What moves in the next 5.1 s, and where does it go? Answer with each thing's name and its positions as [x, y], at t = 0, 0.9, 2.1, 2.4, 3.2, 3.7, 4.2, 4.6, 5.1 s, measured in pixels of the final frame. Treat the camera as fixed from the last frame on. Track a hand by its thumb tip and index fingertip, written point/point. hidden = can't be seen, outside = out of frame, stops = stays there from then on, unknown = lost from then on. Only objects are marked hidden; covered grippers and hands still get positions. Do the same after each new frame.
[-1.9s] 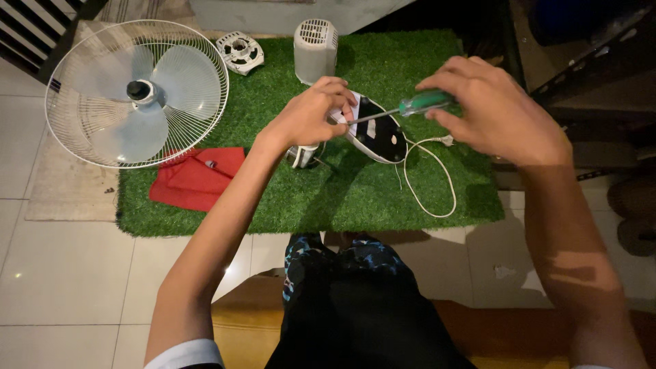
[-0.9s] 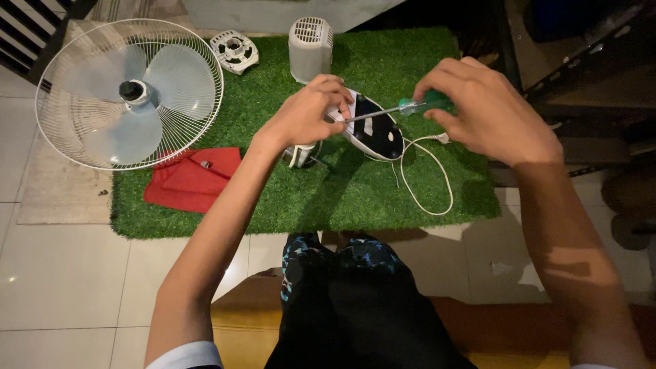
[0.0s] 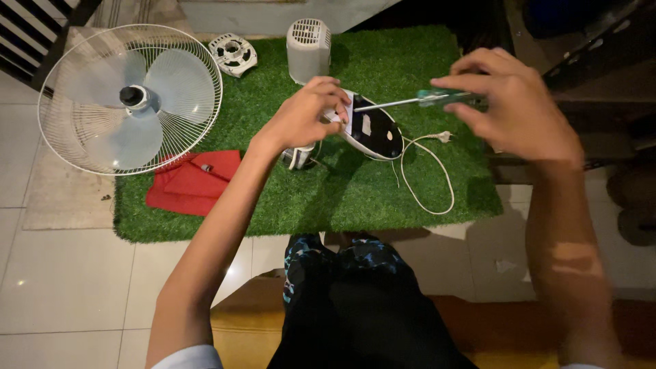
green-handled screwdriver: [425, 98] [368, 186] [372, 180] [372, 180] [372, 180] [372, 180] [374, 181] [379, 185] [403, 181]
white fan base with motor and cord: [356, 129] [355, 128] [354, 128] [353, 128] [354, 130] [365, 138] [362, 135] [355, 138] [353, 147]
small white slotted cover plate: [342, 112] [344, 110] [344, 108] [345, 105] [339, 118] [354, 124] [351, 121] [342, 121] [340, 128]
left hand: [339, 129]/[338, 122] [349, 129]/[337, 114] [347, 129]/[339, 117] [347, 132]/[338, 122] [335, 144]/[346, 115] [354, 137]/[363, 119] [348, 124]/[359, 109] [337, 125]/[351, 105] [337, 132]/[342, 95]
right hand: [445, 111]/[434, 87] [375, 196]/[375, 183] [365, 134]/[359, 115] [354, 131]/[347, 117] [422, 148]/[423, 142] [416, 167]/[418, 160] [375, 192]/[377, 185] [374, 199]/[381, 179] [392, 184]/[402, 178]

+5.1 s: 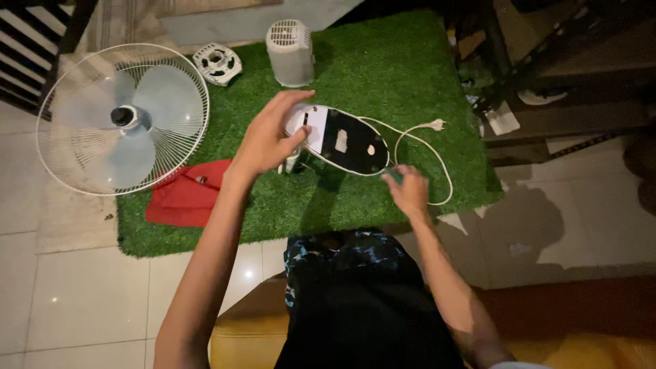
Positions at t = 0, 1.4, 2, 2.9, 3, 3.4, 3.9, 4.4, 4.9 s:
green-handled screwdriver: [390, 172] [478, 88] [385, 109] [380, 108] [381, 108] [379, 107] [373, 103] [367, 103] [364, 96]
left hand: [309, 128]/[310, 91] [327, 131]/[310, 114] [324, 127]/[309, 111] stops
right hand: [384, 177]/[393, 169] [522, 87]/[534, 82] [419, 98]/[424, 90] [417, 102]/[422, 92] [418, 101]/[422, 93] [416, 101]/[424, 92] [409, 94]/[415, 87] [386, 119]/[398, 99] [397, 101]/[383, 78]

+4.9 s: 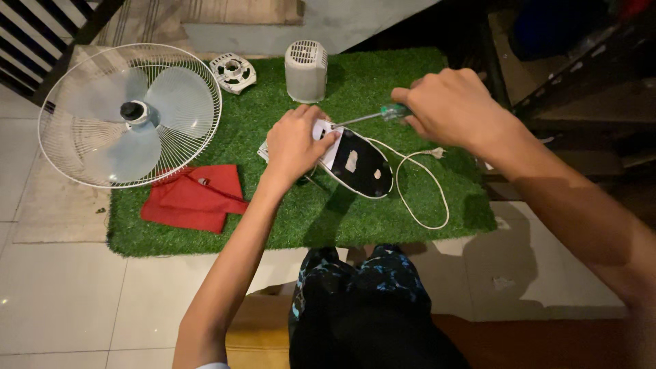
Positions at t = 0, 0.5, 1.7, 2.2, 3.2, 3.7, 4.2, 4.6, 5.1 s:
right hand: [410, 122]/[398, 100] [381, 123]/[405, 112] [394, 126]/[401, 105] [393, 119]/[396, 102] [390, 116]/[400, 103] [395, 126]/[388, 105] [400, 124]/[389, 101] [397, 120]/[395, 100] [397, 120]/[398, 99]

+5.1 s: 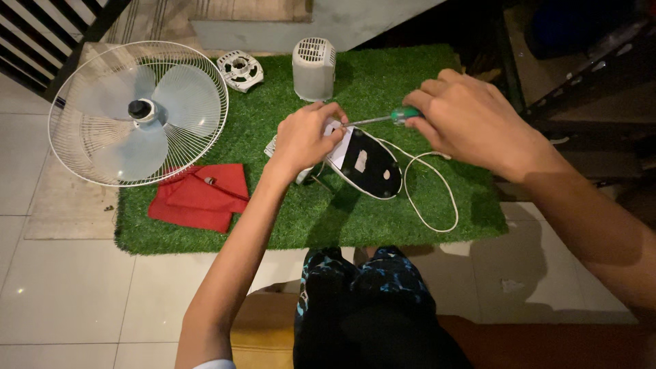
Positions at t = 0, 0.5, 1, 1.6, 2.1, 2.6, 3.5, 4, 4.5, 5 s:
green-handled screwdriver: [399, 116] [400, 113] [402, 114] [402, 116] [403, 117] [404, 120] [406, 124] stops
right hand: [411, 128]/[413, 107] [413, 124]/[413, 101] [413, 122]/[415, 98] [416, 124]/[416, 100] [412, 126]/[415, 98] [417, 136]/[414, 112] stops

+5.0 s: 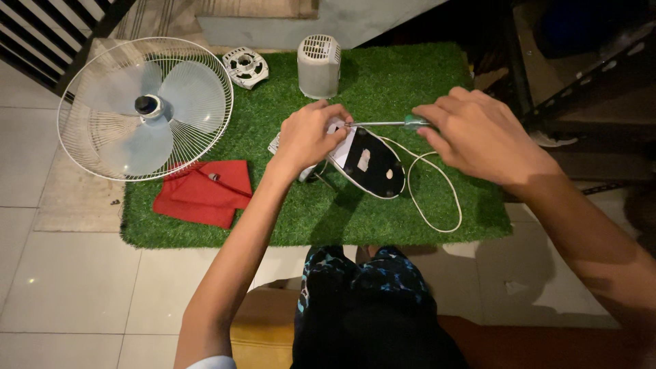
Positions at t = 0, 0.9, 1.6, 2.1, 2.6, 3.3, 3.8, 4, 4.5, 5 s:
green-handled screwdriver: [410, 123] [400, 149] hidden hidden hidden hidden hidden hidden hidden hidden
white fan base with motor and cord: [350, 160] [344, 159] [346, 161] [345, 162] [344, 161] [344, 164] [352, 170] [355, 173] [364, 174] [370, 173]
small white slotted cover plate: [342, 139] [338, 141] [341, 141] [339, 143] [340, 142] [340, 147] [357, 153] [361, 155] [380, 168] [388, 169]
left hand: [344, 133]/[347, 121] [346, 127]/[337, 118] [349, 129]/[339, 119] [347, 129]/[341, 120] [335, 111]/[339, 101] [336, 115]/[340, 113] [360, 151]/[368, 138] [373, 171]/[376, 146] [379, 183]/[387, 146] [386, 177]/[390, 143]
right hand: [420, 135]/[417, 110] [403, 155]/[401, 142] [376, 129]/[372, 121] [348, 128]/[350, 127] [359, 128]/[361, 128] [345, 153]/[336, 144] [370, 159]/[361, 159] [375, 163]/[366, 164] [394, 166]/[387, 167] [392, 158]/[389, 169]

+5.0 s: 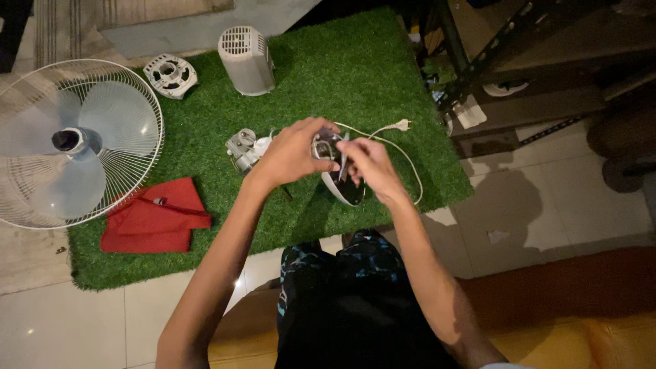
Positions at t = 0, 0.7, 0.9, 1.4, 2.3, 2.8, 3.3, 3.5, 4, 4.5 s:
white fan base with motor and cord: [325, 165] [297, 140] [312, 140] [332, 148] [350, 162] stops
small white slotted cover plate: [343, 157] [403, 112] [393, 99] [379, 94] [381, 90] [382, 92] stops
left hand: [335, 170]/[333, 133] [270, 107]/[251, 93] [297, 106]/[283, 91] [355, 121]/[347, 100] [380, 113]/[374, 91] [388, 114]/[376, 95] [382, 109]/[374, 98] [381, 107]/[376, 98] [356, 102]/[356, 102] [359, 97]/[356, 103]
right hand: [341, 147]/[342, 157] [418, 111]/[410, 111] [408, 97]/[397, 98] [388, 86]/[382, 91] [384, 77]/[385, 66] [380, 83]/[380, 76] [395, 118]/[393, 111] [391, 160]/[392, 151] [384, 175]/[388, 164] [397, 147]/[399, 143]

